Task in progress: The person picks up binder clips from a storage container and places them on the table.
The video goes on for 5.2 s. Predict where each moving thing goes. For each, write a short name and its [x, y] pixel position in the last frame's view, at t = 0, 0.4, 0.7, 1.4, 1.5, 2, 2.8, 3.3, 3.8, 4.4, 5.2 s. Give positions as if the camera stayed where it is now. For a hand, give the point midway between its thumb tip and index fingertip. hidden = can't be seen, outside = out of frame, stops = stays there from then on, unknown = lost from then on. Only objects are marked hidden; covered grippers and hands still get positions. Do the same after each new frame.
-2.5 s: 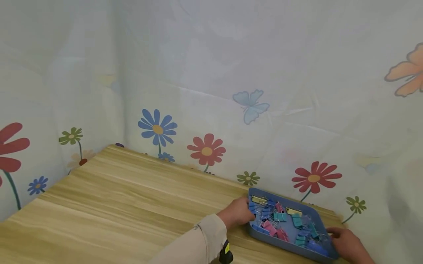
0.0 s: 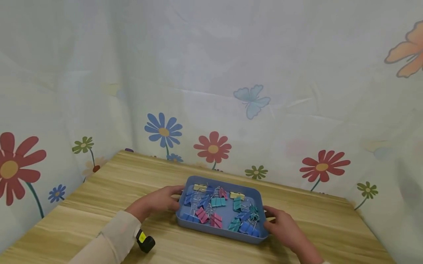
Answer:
blue binder clip: [250, 230] [250, 230] [250, 230] [250, 230] [250, 230] [250, 230] [247, 229] [247, 226] [251, 222] [265, 208] [272, 213]
right hand: [265, 212] [266, 213] [265, 212] [260, 210] [259, 211] [255, 214] [250, 219] [253, 216] [260, 206] [278, 196] [285, 202]

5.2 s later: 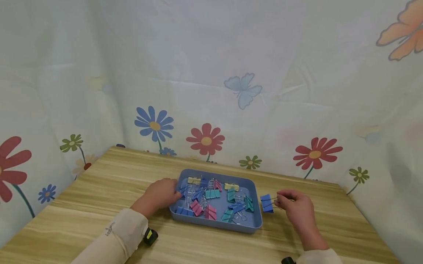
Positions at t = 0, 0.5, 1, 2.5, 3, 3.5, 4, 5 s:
teal binder clip: [227, 216] [227, 216] [227, 216] [227, 216] [227, 216] [226, 216] [226, 215] [250, 194]
right hand: [279, 191] [273, 196] [273, 195] [249, 195] [237, 205] [234, 212] [234, 214] [260, 193]

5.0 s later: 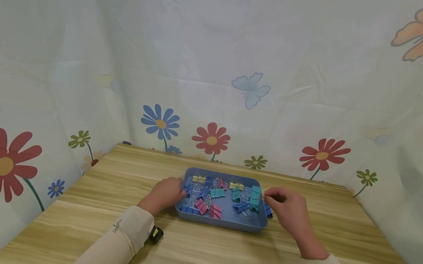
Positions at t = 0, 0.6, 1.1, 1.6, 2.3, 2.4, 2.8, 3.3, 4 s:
teal binder clip: [256, 194] [277, 188] [286, 193] [283, 199] [277, 202] [276, 202] [276, 203] [275, 203] [279, 202]
right hand: [266, 193] [286, 187] [294, 191] [290, 197] [284, 197] [283, 197] [282, 197] [282, 197] [287, 195]

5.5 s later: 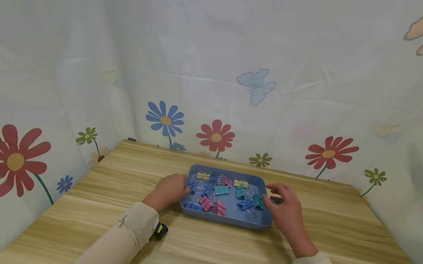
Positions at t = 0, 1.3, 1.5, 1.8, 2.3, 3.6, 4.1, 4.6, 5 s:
blue binder clip: [246, 205] [244, 205] [243, 207] [242, 208] [241, 207] [270, 196] [277, 203] [278, 216] [275, 223]
right hand: [266, 189] [252, 202] [250, 203] [251, 204] [251, 203] [280, 196] [288, 203] [288, 212] [282, 217]

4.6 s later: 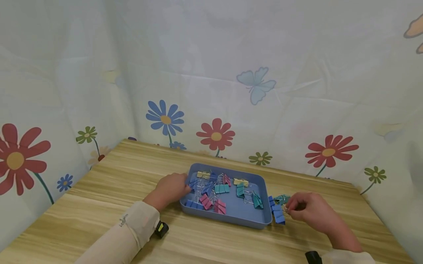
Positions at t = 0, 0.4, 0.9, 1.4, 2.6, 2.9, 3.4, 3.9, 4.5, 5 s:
blue binder clip: [278, 214] [275, 221] [274, 222] stops
right hand: [287, 210] [282, 215] [280, 214] [280, 213] [277, 194] [269, 193] [257, 191] [253, 193] stops

